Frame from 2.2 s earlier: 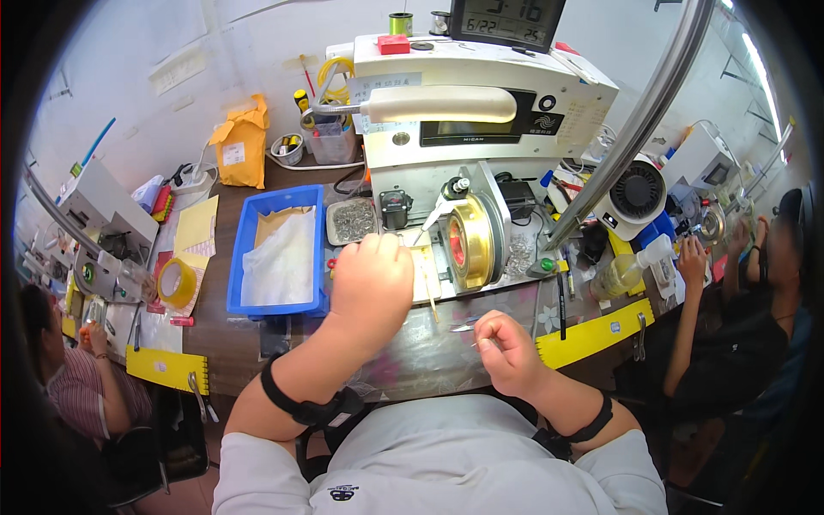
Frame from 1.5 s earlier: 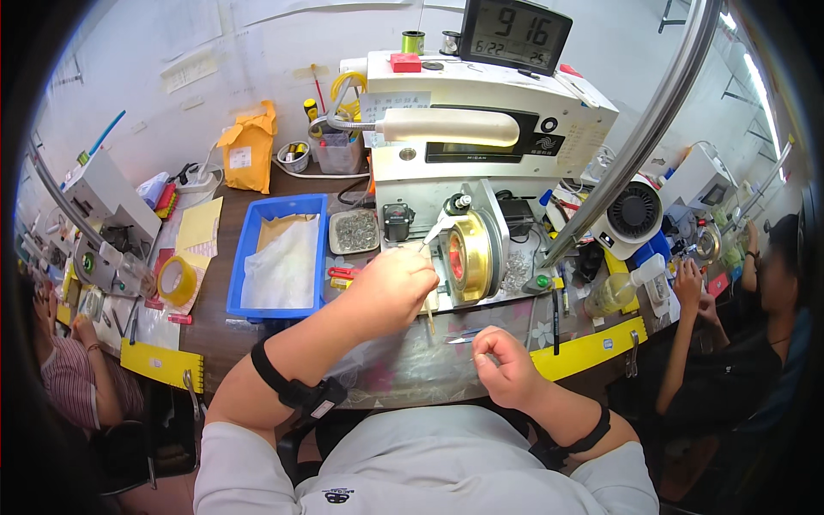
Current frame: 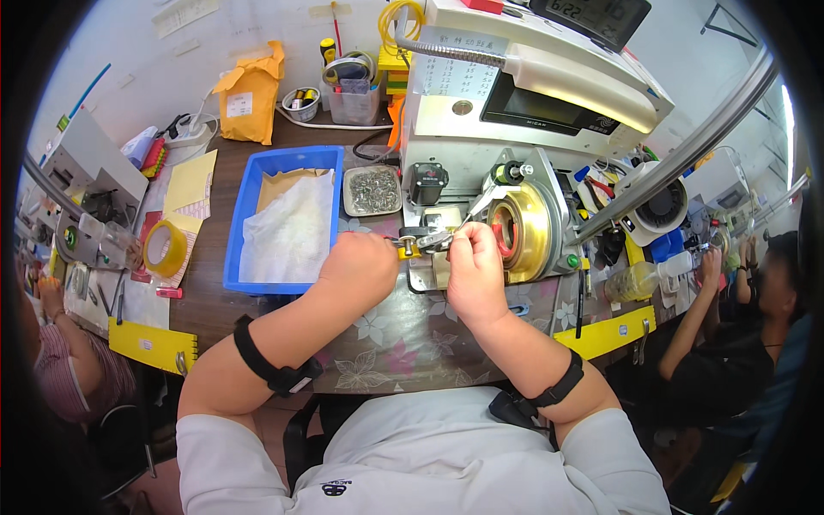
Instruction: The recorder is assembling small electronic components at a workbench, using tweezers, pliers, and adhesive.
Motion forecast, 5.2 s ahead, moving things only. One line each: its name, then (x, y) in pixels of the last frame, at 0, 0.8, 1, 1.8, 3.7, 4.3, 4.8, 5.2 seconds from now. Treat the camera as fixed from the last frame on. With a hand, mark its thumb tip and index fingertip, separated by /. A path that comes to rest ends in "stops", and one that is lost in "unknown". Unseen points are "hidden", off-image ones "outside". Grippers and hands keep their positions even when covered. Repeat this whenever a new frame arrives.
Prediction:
left hand: (385, 263)/(375, 258) (406, 315)/(374, 318) (440, 356)/(415, 353) (539, 371)/(546, 360) (562, 362)/(577, 359) (581, 337)/(582, 332) (592, 346)/(587, 341) (575, 368)/(580, 324)
right hand: (454, 233)/(454, 236) (516, 386)/(513, 379) (560, 383)/(561, 381) (618, 348)/(621, 348) (618, 398)/(613, 393) (693, 374)/(700, 355) (622, 353)/(635, 350) (787, 255)/(791, 255)

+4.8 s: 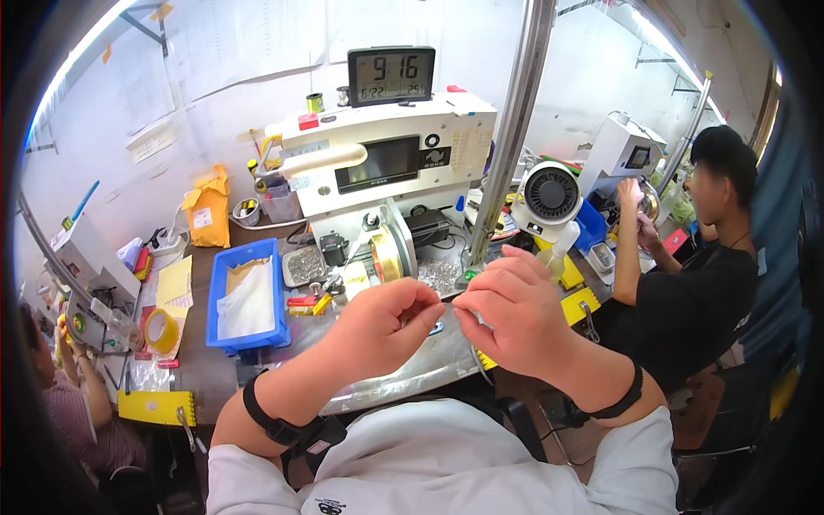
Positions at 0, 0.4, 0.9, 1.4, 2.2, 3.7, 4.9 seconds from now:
left hand: (436, 313)/(432, 311) (430, 334)/(430, 303) (396, 372)/(405, 350) (396, 375)/(406, 351) (418, 388)/(427, 367) (435, 327)/(429, 322) (387, 355)/(384, 351)
right hand: (464, 311)/(467, 303) (582, 148)/(590, 144) outside outside (519, 221)/(516, 224) (409, 375)/(415, 371) (485, 249)/(474, 252)

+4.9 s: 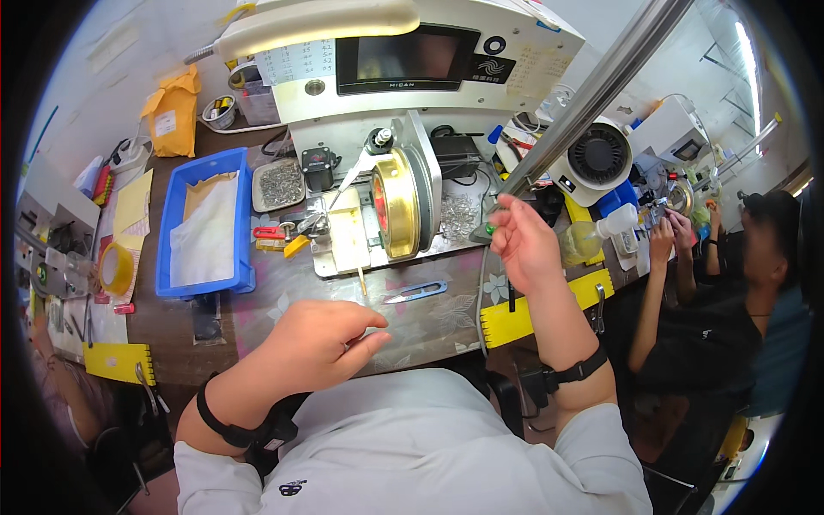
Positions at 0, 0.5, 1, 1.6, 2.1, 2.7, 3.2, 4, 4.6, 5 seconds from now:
left hand: (380, 340)/(377, 332) (450, 322)/(446, 305) (287, 213)/(284, 205) (380, 247)/(399, 221) (386, 259)/(379, 250) (285, 223)/(277, 226) (301, 237)/(301, 248) (332, 288)/(333, 284) (329, 214)/(340, 205) (319, 210)/(314, 207)
right hand: (520, 205)/(504, 203) (411, 380)/(409, 371) (452, 259)/(451, 249) (413, 218)/(405, 207) (417, 219)/(412, 205) (457, 202)/(460, 196) (469, 224)/(473, 202) (341, 235)/(334, 246) (351, 202)/(343, 206) (352, 228)/(344, 238)

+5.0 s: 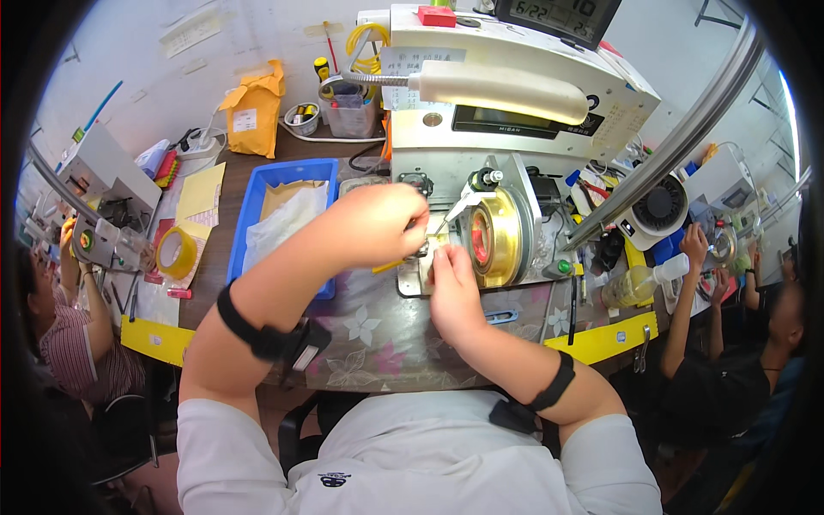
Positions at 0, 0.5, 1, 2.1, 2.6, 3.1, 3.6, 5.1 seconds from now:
left hand: (419, 232)/(413, 228) (445, 288)/(436, 289) (429, 287)/(426, 285) (428, 282)/(425, 280) (426, 283)/(423, 281) (423, 288)/(423, 282) (384, 267)/(384, 262) (382, 315)/(382, 312)
right hand: (441, 251)/(431, 259) (443, 318)/(447, 317) (450, 313)/(451, 331) (459, 331)/(472, 345) (460, 331)/(467, 351) (474, 344)/(481, 354) (519, 354)/(523, 356) (594, 298)/(583, 304)

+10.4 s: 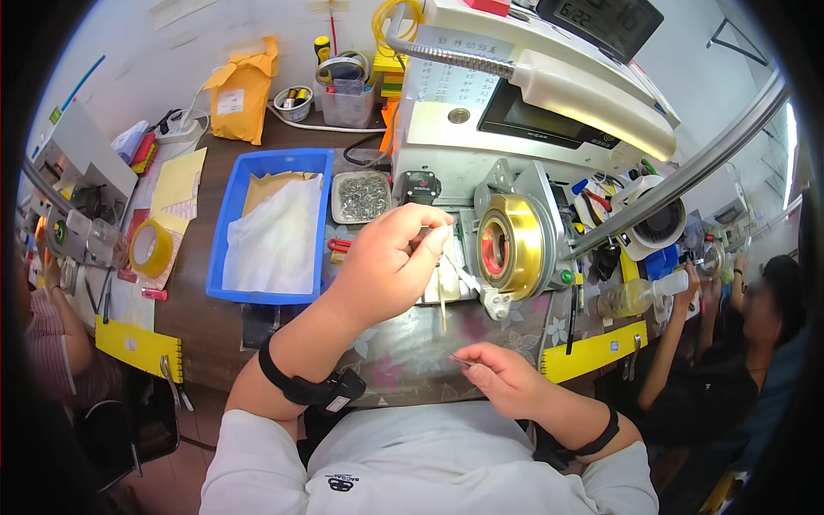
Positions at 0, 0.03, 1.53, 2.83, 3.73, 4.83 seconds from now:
blue thread snips: (462, 362) (462, 360) (457, 315) (517, 345) stops
left hand: (435, 236)/(437, 232) (439, 237)/(441, 234) (444, 263)/(445, 257) (391, 282)/(382, 270) (420, 271)/(416, 263) (451, 296)/(446, 298)
right hand: (467, 370)/(454, 356) (464, 367)/(451, 354) (461, 279)/(437, 297) (441, 252)/(434, 249) (444, 243)/(437, 246) (644, 289)/(639, 286)

